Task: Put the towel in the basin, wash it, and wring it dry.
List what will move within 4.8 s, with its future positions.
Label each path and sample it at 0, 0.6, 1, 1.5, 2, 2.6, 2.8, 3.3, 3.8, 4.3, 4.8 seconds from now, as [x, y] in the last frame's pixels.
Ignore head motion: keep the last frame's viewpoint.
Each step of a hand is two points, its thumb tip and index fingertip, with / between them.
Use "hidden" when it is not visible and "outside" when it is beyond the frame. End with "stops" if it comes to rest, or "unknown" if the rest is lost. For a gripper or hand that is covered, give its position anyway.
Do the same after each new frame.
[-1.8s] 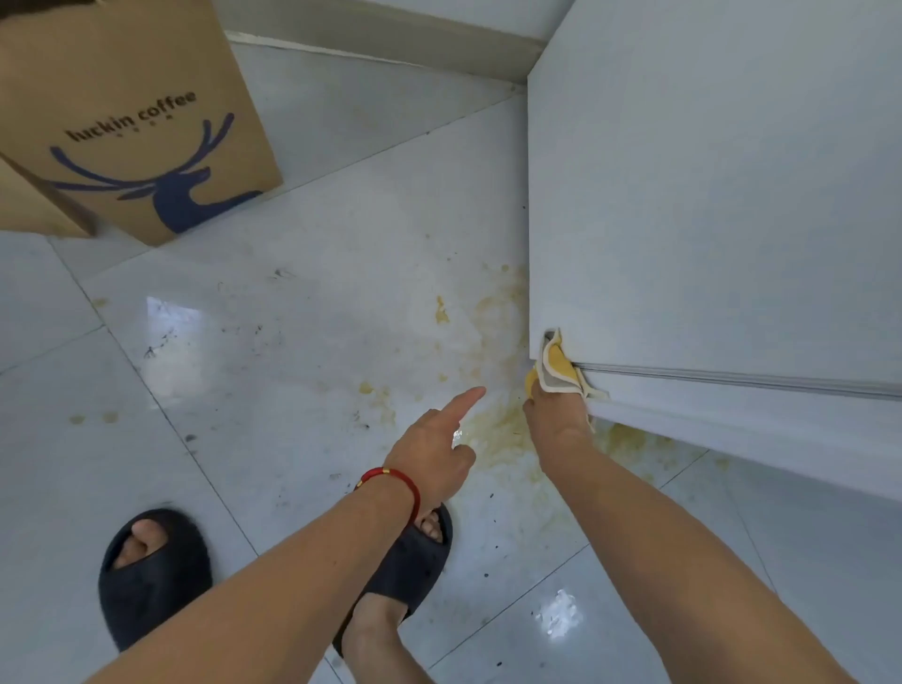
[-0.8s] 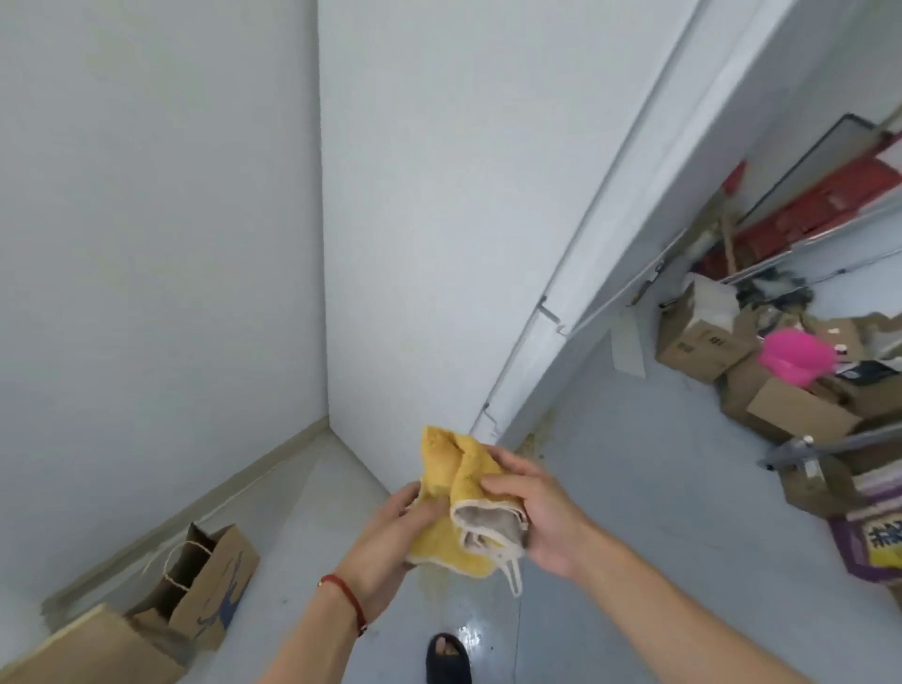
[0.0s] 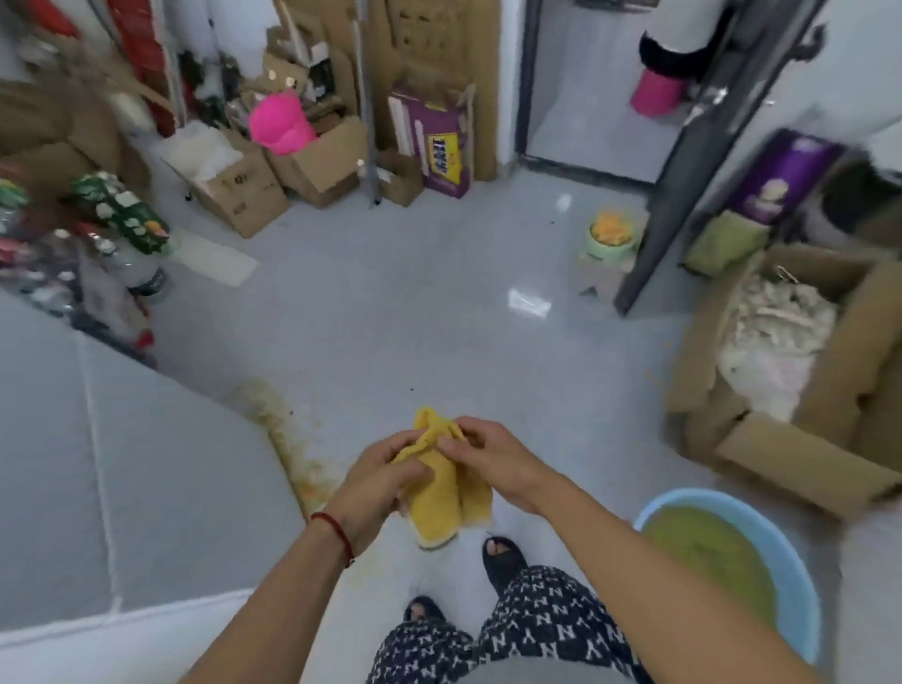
yellow towel with white trim: [441, 479] [726, 609] [732, 598] [720, 590] [697, 573] [704, 581] [698, 580] [707, 581] [716, 580] [768, 615] [769, 582]
left hand: [431, 472]/[445, 442] [679, 507]/[677, 514] [711, 539]/[714, 542] [721, 579]/[697, 567] [704, 555]/[684, 535] [718, 563]/[701, 557] [721, 565]/[694, 558] [720, 563]/[701, 556] [720, 561]/[698, 576] [775, 613]/[770, 611] [749, 564]/[757, 571]
right hand: [439, 446]/[436, 446] [784, 682]/outside [770, 663]/[775, 644] [737, 596]/[727, 597] [716, 589]/[726, 607] [734, 588]/[731, 601] [718, 593]/[728, 604] [735, 590]/[733, 605] [741, 582]/[721, 584] [755, 643]/[801, 641] [759, 601]/[788, 594]

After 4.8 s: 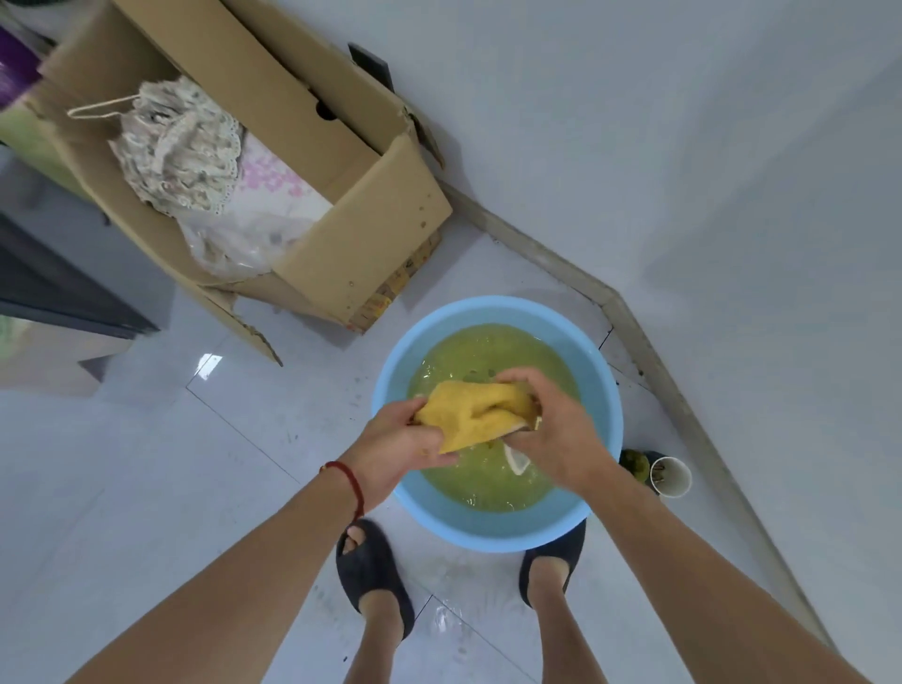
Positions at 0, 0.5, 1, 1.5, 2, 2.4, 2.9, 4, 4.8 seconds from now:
yellow towel with white trim: [476, 413] [547, 423] [501, 430] [519, 443] [498, 408] [518, 417] [508, 428] [538, 462] [509, 456]
left hand: [440, 456]/[461, 417] [511, 423]/[519, 414] [481, 416]/[486, 411] [481, 426]/[508, 415] [484, 423]/[493, 413] [488, 438]/[498, 428] [473, 416]/[487, 414] [492, 428]/[521, 425] [498, 464]/[500, 458]
right hand: [500, 433]/[497, 386] [574, 333]/[529, 369] [499, 466]/[513, 458] [539, 377]/[507, 412] [497, 441]/[505, 403] [494, 440]/[504, 415] [493, 470]/[500, 470] [537, 407]/[486, 459] [509, 451]/[510, 416]

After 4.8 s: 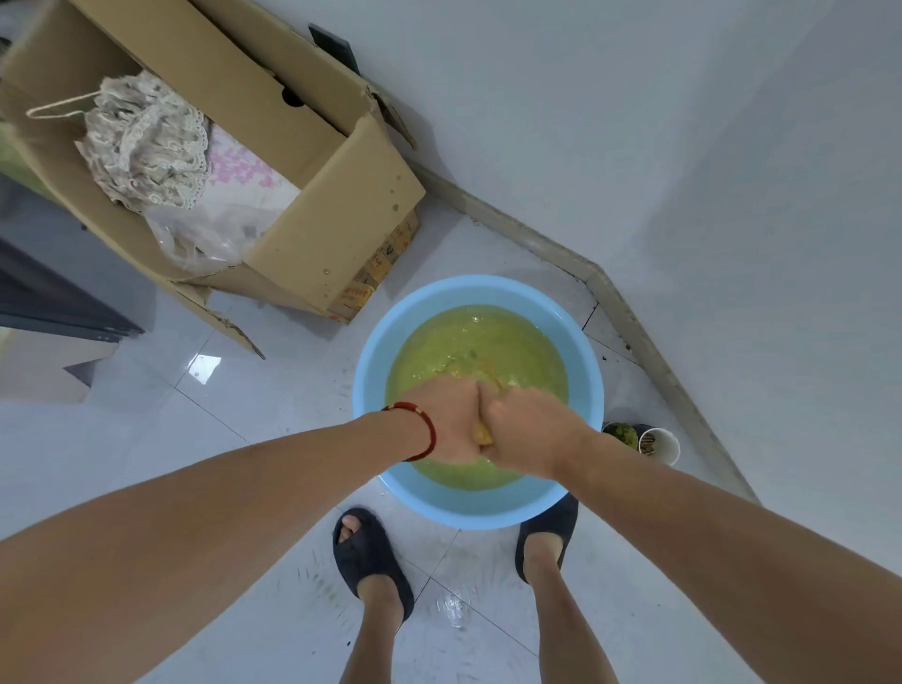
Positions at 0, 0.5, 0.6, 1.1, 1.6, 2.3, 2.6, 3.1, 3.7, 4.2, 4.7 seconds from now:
yellow towel with white trim: [482, 432] [488, 450] [490, 450] [476, 449] [468, 444] [339, 487] hidden hidden hidden hidden hidden
left hand: [471, 440]/[471, 433] [458, 401]/[473, 409] [459, 407]/[469, 414] [442, 409]/[449, 419] [442, 461]/[438, 461] [234, 482]/[245, 327] unknown
right hand: [483, 427]/[483, 392] [487, 485]/[492, 468] [493, 494]/[483, 482] [450, 497]/[456, 495] [482, 450]/[475, 440] [380, 406]/[349, 574] unknown

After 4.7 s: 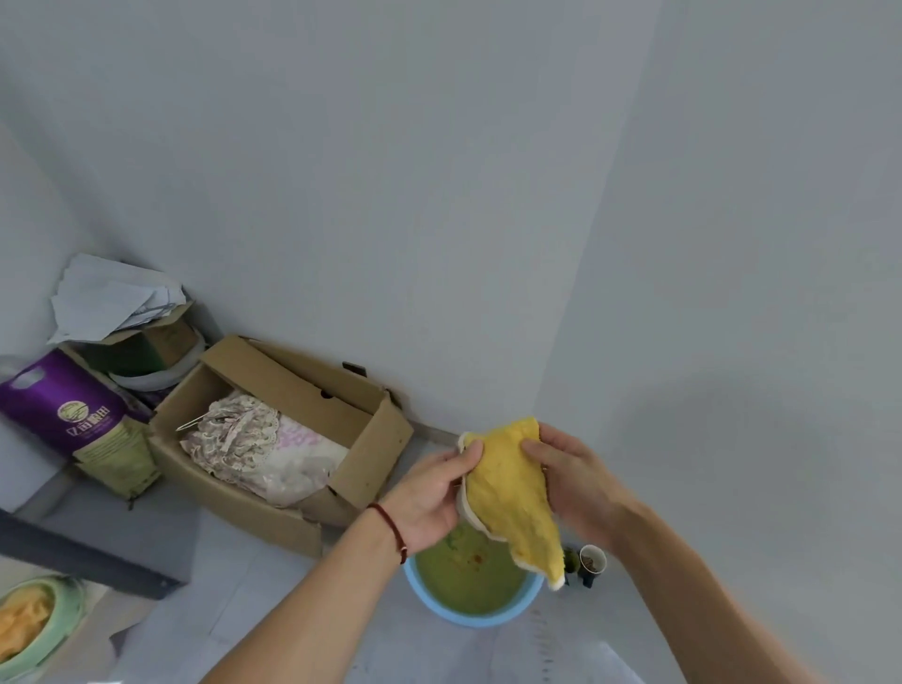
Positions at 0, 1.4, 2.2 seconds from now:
yellow towel with white trim: [510, 496] [535, 478] [564, 607]
left hand: [488, 448]/[502, 461] [485, 468]/[509, 444] [538, 612]/[532, 551]
right hand: [523, 445]/[502, 443] [576, 476]/[567, 451] [586, 610]/[583, 592]

